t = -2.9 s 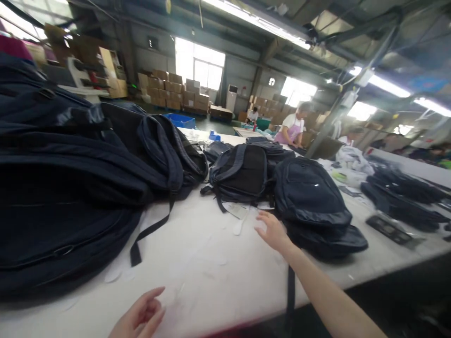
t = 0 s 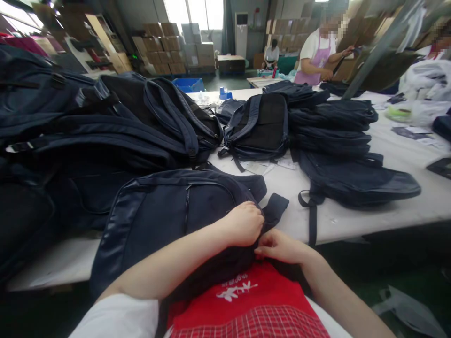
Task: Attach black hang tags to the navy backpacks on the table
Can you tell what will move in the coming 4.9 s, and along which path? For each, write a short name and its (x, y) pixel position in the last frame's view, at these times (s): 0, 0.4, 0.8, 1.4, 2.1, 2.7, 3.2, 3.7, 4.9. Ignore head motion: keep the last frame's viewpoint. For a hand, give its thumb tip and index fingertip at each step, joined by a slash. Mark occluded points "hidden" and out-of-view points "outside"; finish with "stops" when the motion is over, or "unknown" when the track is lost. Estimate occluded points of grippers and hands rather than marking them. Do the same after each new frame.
navy backpack: (180, 221) (174, 227) (160, 231) (136, 240) (132, 247) (131, 257) (131, 248) (118, 268) (118, 268)
black and white hang tag set: (255, 167) (255, 167) (255, 167) (249, 167) (241, 176) (240, 172) (269, 168) (251, 197) (249, 216)
left hand: (261, 224)/(258, 226) (253, 219)/(253, 219) (233, 193)/(239, 201) (207, 194)/(218, 200) (217, 197)/(219, 192) (231, 208)/(226, 212) (223, 207)/(225, 210) (261, 224)/(256, 191) (233, 192)/(242, 197)
right hand: (256, 250)/(259, 259) (262, 221)/(257, 216) (269, 174)/(267, 175) (252, 174)/(253, 168) (283, 168)/(280, 172) (237, 184)/(244, 180) (275, 167)/(274, 170) (264, 197)/(261, 193) (263, 195)/(260, 195)

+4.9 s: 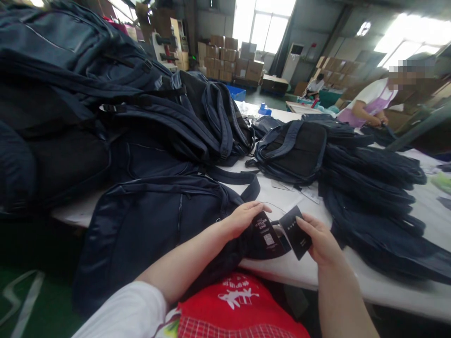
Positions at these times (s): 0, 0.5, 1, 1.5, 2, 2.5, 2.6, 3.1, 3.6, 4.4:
black and white hang tag set: (285, 233) (277, 237) (268, 240) (259, 245) (261, 240) (263, 234) (264, 233) (259, 237) (252, 240) hidden

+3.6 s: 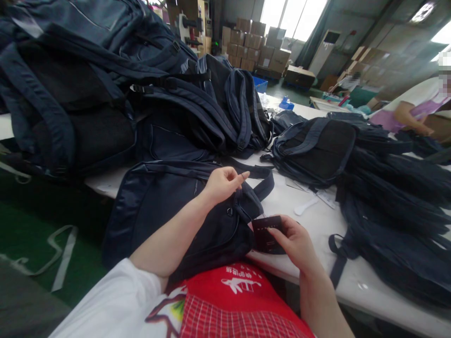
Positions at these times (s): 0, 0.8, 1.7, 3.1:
black and white hang tag set: (268, 234) hidden (222, 223) (254, 235)
left hand: (249, 175)/(240, 185) (242, 181)/(243, 210) (248, 207)/(241, 205) (257, 220)/(256, 218)
right hand: (270, 229)/(268, 223) (235, 246)/(234, 225) (264, 205)/(269, 211) (294, 224)/(288, 205)

